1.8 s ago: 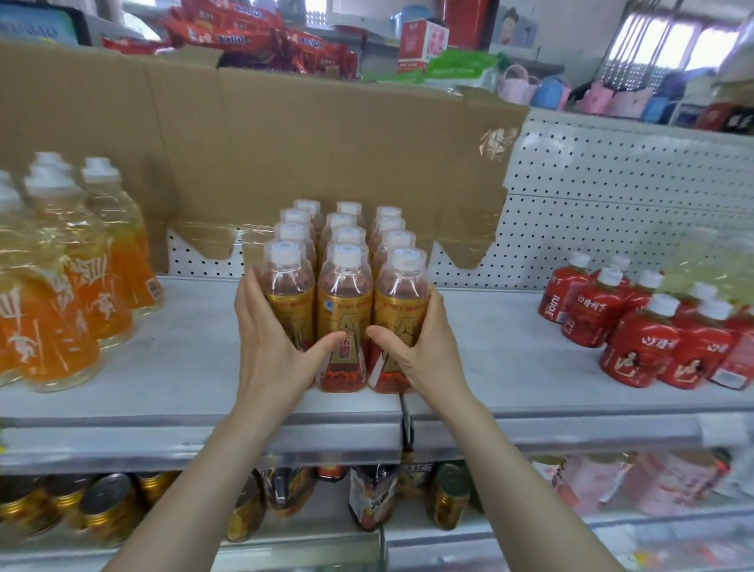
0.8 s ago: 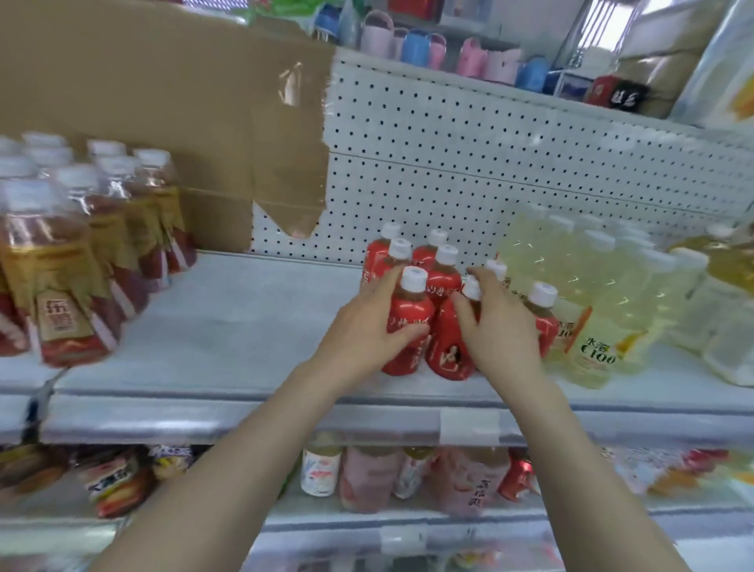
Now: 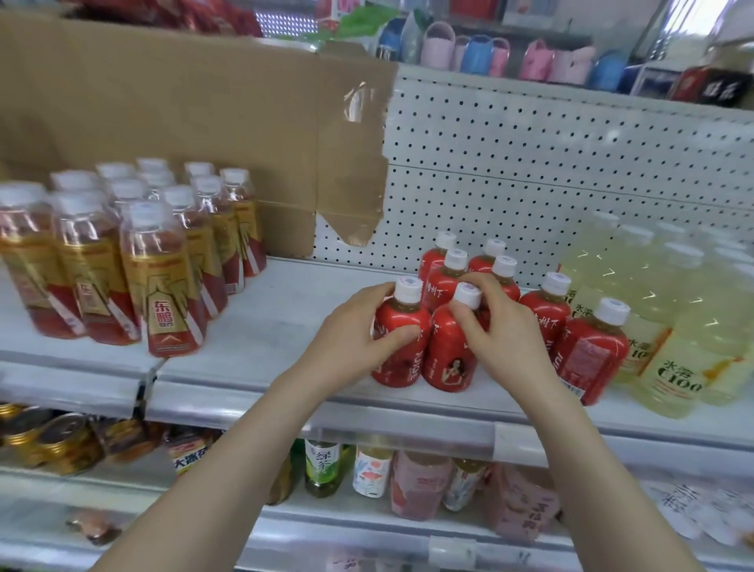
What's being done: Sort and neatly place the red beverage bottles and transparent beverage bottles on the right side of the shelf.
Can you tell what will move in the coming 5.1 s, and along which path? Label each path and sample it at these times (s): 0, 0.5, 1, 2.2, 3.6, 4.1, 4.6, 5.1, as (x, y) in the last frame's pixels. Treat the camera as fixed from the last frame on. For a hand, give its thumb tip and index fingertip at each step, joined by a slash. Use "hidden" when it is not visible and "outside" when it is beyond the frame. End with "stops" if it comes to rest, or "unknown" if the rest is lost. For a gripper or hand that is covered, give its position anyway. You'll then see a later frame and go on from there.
red juice bottle: (444, 283) (444, 283) (444, 283) (401, 283) stops
red juice bottle: (503, 281) (503, 281) (503, 281) (448, 296) (448, 285) stops
red juice bottle: (436, 258) (436, 258) (436, 258) (436, 258) (439, 272) (391, 263) (393, 251) (393, 251)
red juice bottle: (488, 257) (488, 257) (488, 257) hidden (480, 281) (432, 271) (433, 264) (433, 264)
red juice bottle: (547, 315) (547, 315) (547, 315) (547, 315) (547, 315) (547, 315) (497, 310) (486, 304)
left hand: (420, 327)/(406, 282) (190, 290)/(114, 228) (214, 294)/(166, 238) (414, 265)/(418, 256) (457, 246)/(465, 240) (406, 243)/(418, 236) (443, 274)/(447, 263) (436, 288)/(440, 268)
right hand: (453, 303)/(458, 282) (352, 297)/(368, 287) (372, 295)/(378, 278) (448, 268)/(460, 264) (484, 246)/(483, 238) (434, 247)/(436, 240) (490, 277)/(503, 263) (489, 257)/(504, 246)

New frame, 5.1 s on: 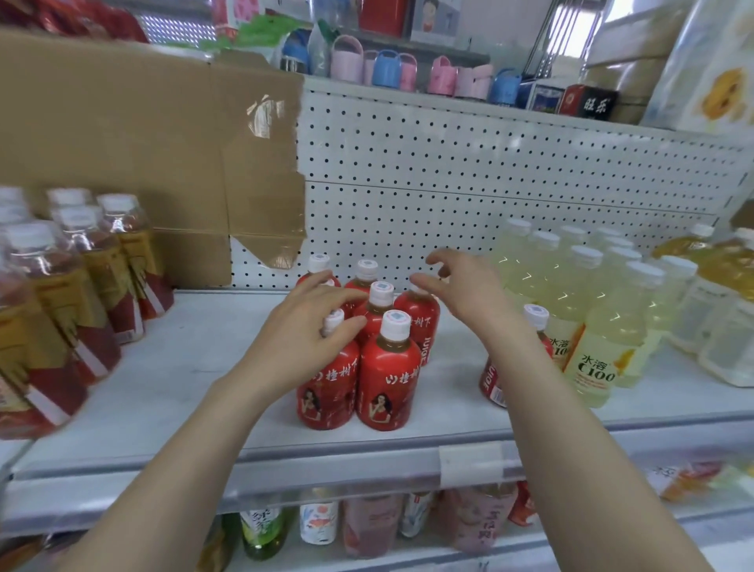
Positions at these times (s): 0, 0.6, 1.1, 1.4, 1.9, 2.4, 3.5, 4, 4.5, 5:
red juice bottle: (328, 380) (321, 376) (316, 382) (313, 377) (309, 370) stops
red juice bottle: (388, 376) (388, 376) (388, 376) (369, 376) (385, 380) stops
red juice bottle: (522, 354) (431, 364) (418, 359) (417, 361) (445, 372) (425, 359) (417, 372) (398, 363) stops
pale yellow C100 bottle: (611, 339) (611, 339) (611, 339) (611, 339) (611, 339) (611, 339) (611, 339) (601, 344) (594, 347) (573, 346)
pale yellow C100 bottle: (657, 313) (657, 313) (657, 313) (657, 313) (657, 313) (657, 313) (657, 313) (661, 332) (665, 347) (641, 343)
left hand: (363, 315)/(366, 292) (347, 318)/(351, 271) (368, 338)/(359, 290) (385, 365)/(377, 309) (475, 333)/(472, 280) (432, 316)/(414, 288) (466, 331)/(458, 298) (670, 290)/(649, 245) (663, 289)/(633, 257) (649, 289)/(620, 257)
right hand: (415, 274)/(429, 260) (419, 302)/(423, 313) (411, 311)/(431, 303) (405, 308)/(417, 298) (584, 268)/(596, 241) (616, 281)/(603, 271) (620, 284)/(605, 270) (670, 277)/(668, 254) (680, 287)/(669, 263) (667, 286)/(648, 263)

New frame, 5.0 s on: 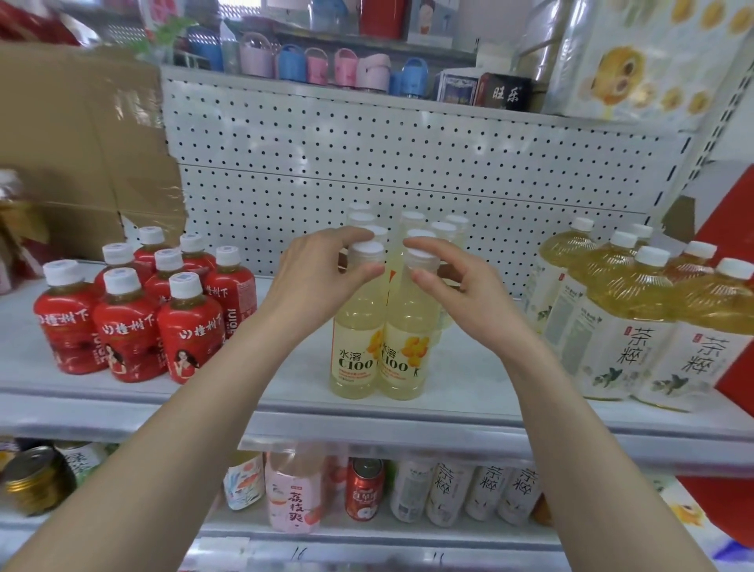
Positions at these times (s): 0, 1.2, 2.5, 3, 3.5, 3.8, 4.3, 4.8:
pale yellow C100 bottle: (443, 241) (460, 334) stops
pale yellow C100 bottle: (458, 232) (458, 232) (447, 257) (454, 260) (458, 253) stops
pale yellow C100 bottle: (410, 228) (410, 228) (410, 228) (410, 228) (406, 237) (439, 248) (455, 244) (451, 239)
pale yellow C100 bottle: (358, 212) (358, 212) (358, 212) (358, 212) (357, 216) (359, 216) (419, 237) (416, 230)
pale yellow C100 bottle: (373, 237) hidden (361, 247) (358, 247) (365, 246) stops
left hand: (384, 266)/(374, 234) (415, 276)/(421, 245) (373, 239)/(376, 221) (375, 239)/(377, 222) (369, 204)/(365, 202) (370, 208)/(370, 195) (430, 234)/(434, 221) (420, 208)/(428, 199)
right hand: (416, 265)/(405, 241) (462, 272)/(476, 254) (440, 213)/(441, 208) (446, 242)/(443, 237) (409, 225)/(395, 209) (438, 231)/(432, 219) (457, 234)/(443, 220) (462, 214)/(450, 218)

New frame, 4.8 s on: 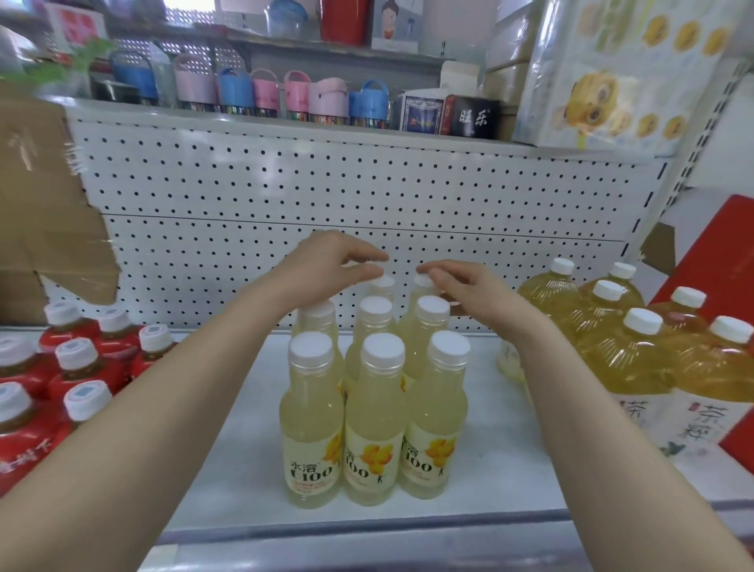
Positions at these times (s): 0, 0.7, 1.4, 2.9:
pale yellow C100 bottle: (421, 295) (442, 320) stops
left hand: (381, 272)/(390, 258) (600, 406)/(615, 330) (662, 435)/(606, 362) (618, 317)/(561, 308)
right hand: (431, 271)/(417, 273) (741, 334)/outside (723, 339)/(726, 313) (723, 328)/(708, 334)

